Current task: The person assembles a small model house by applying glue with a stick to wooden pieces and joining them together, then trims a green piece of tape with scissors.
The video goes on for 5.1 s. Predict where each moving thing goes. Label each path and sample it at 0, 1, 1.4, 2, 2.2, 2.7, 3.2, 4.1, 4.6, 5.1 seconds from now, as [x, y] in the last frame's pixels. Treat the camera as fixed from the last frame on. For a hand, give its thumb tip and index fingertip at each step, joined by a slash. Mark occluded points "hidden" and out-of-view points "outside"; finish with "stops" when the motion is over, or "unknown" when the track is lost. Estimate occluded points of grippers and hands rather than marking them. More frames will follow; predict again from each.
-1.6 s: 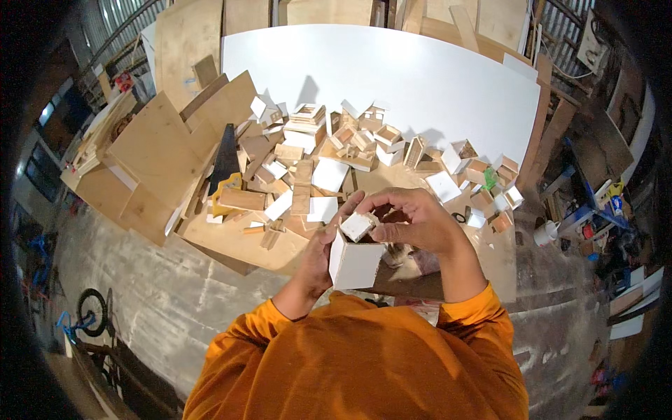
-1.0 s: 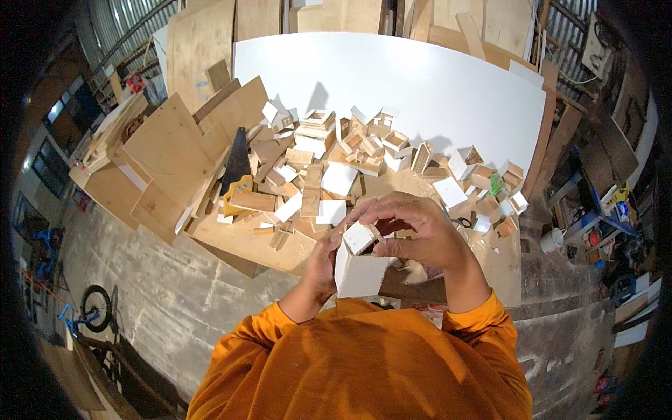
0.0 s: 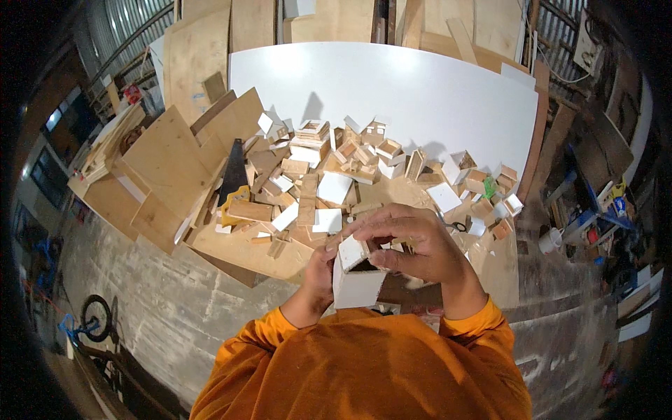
white model house body: [357, 287] [363, 277] [357, 264] [350, 284] [359, 287] [411, 265] [417, 271] [380, 273] [383, 273] [384, 267]
small peaked wooden roof piece: [355, 251] [362, 239] [365, 229] [367, 251] [371, 253] [401, 236] [412, 259] [376, 263] stops
left hand: [328, 242]/[366, 228] [346, 229]/[374, 223] [340, 223]/[374, 230] [337, 232]/[379, 239] [332, 239]/[388, 241] [386, 257]/[398, 220] [415, 281]/[402, 234] [381, 279]/[375, 253] [380, 284]/[369, 246] [373, 275]/[377, 249]
right hand: [371, 262]/[359, 235] [390, 251]/[374, 221] [386, 236]/[371, 212] [390, 253]/[377, 224] [405, 241]/[394, 214] [428, 273]/[427, 231] [408, 290]/[416, 266] [373, 292]/[389, 267] [385, 293]/[397, 271] [436, 285]/[438, 277]

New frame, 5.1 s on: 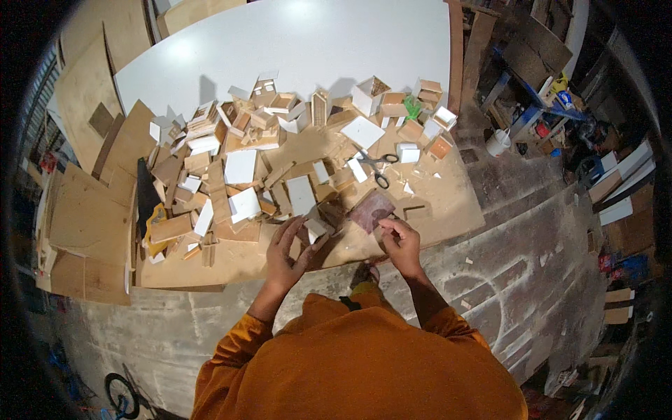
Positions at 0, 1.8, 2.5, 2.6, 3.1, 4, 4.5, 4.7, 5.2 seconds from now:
green plastic glue cup: [412, 107] [412, 109] [422, 106] [404, 143] [347, 262] [285, 311] [309, 322] [313, 325] [375, 320]
left hand: [309, 247]/[302, 219] [322, 240]/[308, 220] [362, 238]/[344, 208] [374, 234]/[345, 199] [367, 269]/[339, 237] [314, 304]/[291, 279] [332, 326]/[317, 299] [333, 328]/[316, 300] [380, 324]/[364, 298]
right hand: [384, 232]/[383, 223] [415, 118]/[413, 112] [433, 125]/[430, 119] [421, 161]/[418, 156] [363, 269]/[350, 245] [307, 328]/[295, 318] [330, 328]/[322, 319] [335, 326]/[328, 314] [389, 315]/[389, 309]

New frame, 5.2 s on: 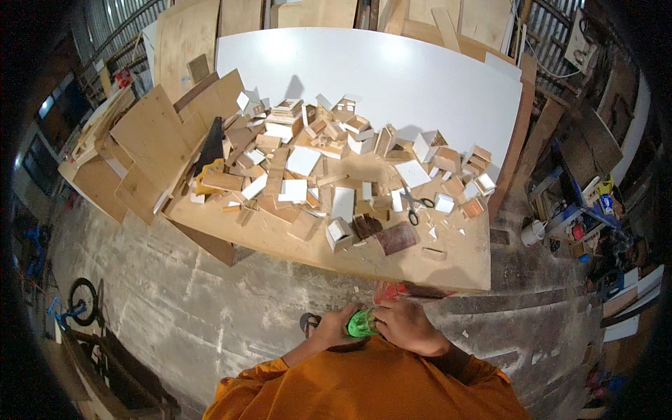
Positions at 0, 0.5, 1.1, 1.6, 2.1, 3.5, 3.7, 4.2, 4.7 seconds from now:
green plastic glue cup: [362, 323] [401, 335] [425, 353] [417, 348] [402, 346] [399, 349] [401, 348] [405, 341] [394, 344]
thin wooden glue stick: hidden [431, 335] [431, 349] [430, 350] [405, 343] hidden [409, 337] [415, 325] [417, 334]
left hand: [363, 336]/[360, 306] [408, 340]/[399, 312] [428, 345]/[421, 321] [422, 338]/[410, 318] [411, 337]/[392, 316] [393, 354]/[392, 317] [394, 356]/[393, 318] [392, 348]/[394, 309] [395, 343]/[387, 312]
right hand: [376, 324]/[378, 318] [442, 339]/[445, 328] [439, 355]/[440, 347] [439, 356]/[440, 347] [417, 349]/[417, 338] [407, 347]/[407, 341] [408, 346]/[402, 341] [417, 330]/[407, 329] [431, 333]/[427, 328]

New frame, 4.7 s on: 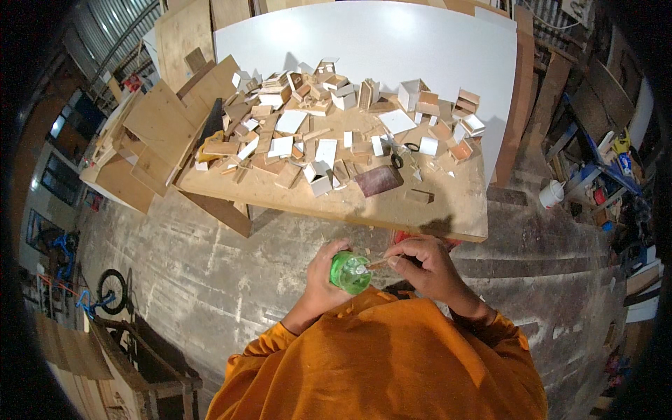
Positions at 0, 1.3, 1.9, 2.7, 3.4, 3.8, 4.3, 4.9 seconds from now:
small peaked wooden roof piece: [316, 172] [316, 172] [316, 172] [316, 172] [316, 172] [316, 172] [315, 168] [338, 203]
green plastic glue cup: [350, 272] [356, 274] [356, 268] [368, 229] [389, 196] stops
thin wooden glue stick: [376, 264] [368, 276] [372, 268] [412, 245] [427, 239] [421, 228] [409, 229] [378, 204]
left hand: [364, 280]/[347, 241] [354, 279]/[350, 254] [354, 274]/[346, 249] [375, 241]/[364, 217] [378, 223]/[372, 198] [320, 187]/[311, 166] [317, 179]/[311, 162] [321, 196]/[340, 196]
right hand: [391, 264]/[388, 259] [369, 282]/[370, 280] [385, 263]/[386, 275] [432, 250]/[429, 257] [443, 249]/[432, 250] [437, 237]/[424, 236] [426, 240]/[415, 240] [398, 216]/[394, 203]

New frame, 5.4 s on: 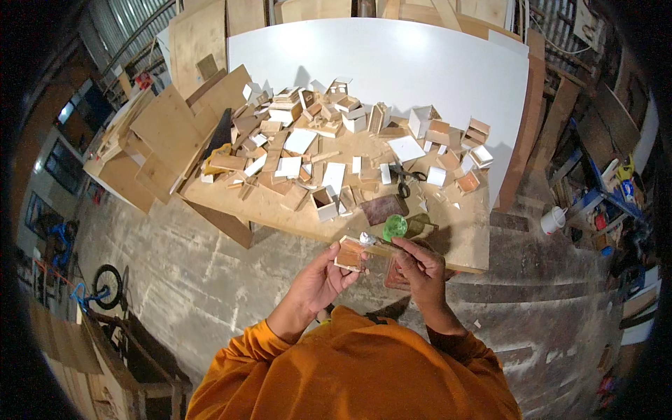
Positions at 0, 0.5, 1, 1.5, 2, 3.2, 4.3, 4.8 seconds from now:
thin wooden glue stick: [377, 243] [379, 248] [373, 245] [378, 247] [385, 249] [382, 253] [370, 263] [368, 263]
left hand: [332, 243]/[351, 242] [335, 246]/[356, 246] [336, 248]/[356, 247] [341, 246]/[358, 245] [342, 249]/[358, 248] [336, 251]/[354, 248] [336, 258]/[340, 238] [330, 250]/[338, 231]
right hand: [396, 256]/[391, 240] [398, 258]/[393, 244] [392, 254]/[388, 241] [397, 256]/[395, 244] [405, 258]/[402, 246] [405, 261]/[402, 250] [390, 273]/[388, 264] [388, 275]/[388, 265]

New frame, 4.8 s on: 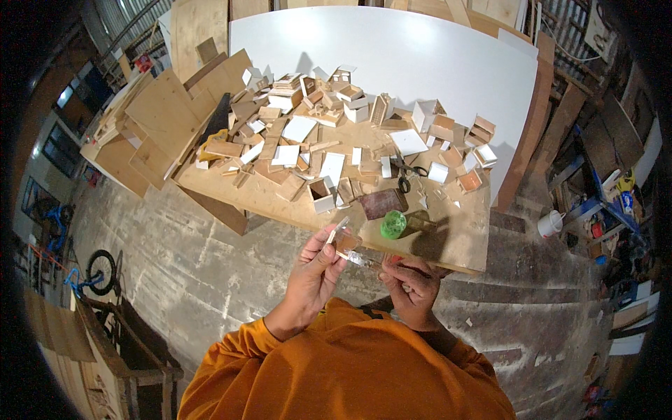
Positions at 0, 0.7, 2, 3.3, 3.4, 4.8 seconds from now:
small peaked wooden roof piece: [343, 238] [344, 247] [337, 243] [351, 218] [351, 219] [352, 225]
green plastic glue cup: [393, 225] [393, 225] [393, 225] [393, 225] [393, 225] [360, 257]
thin wooden glue stick: [365, 261] [366, 263] [402, 237] [399, 226] [399, 226] [377, 263]
left hand: [326, 246]/[335, 226] [323, 250]/[337, 234] [321, 246]/[329, 231] [343, 222]/[349, 211] [342, 223]/[348, 211] [375, 270]/[366, 237]
right hand: [384, 275]/[386, 265] [387, 271]/[386, 265] [418, 246]/[418, 238] [402, 225]/[405, 221] [402, 225]/[404, 221] [397, 277]/[398, 263]

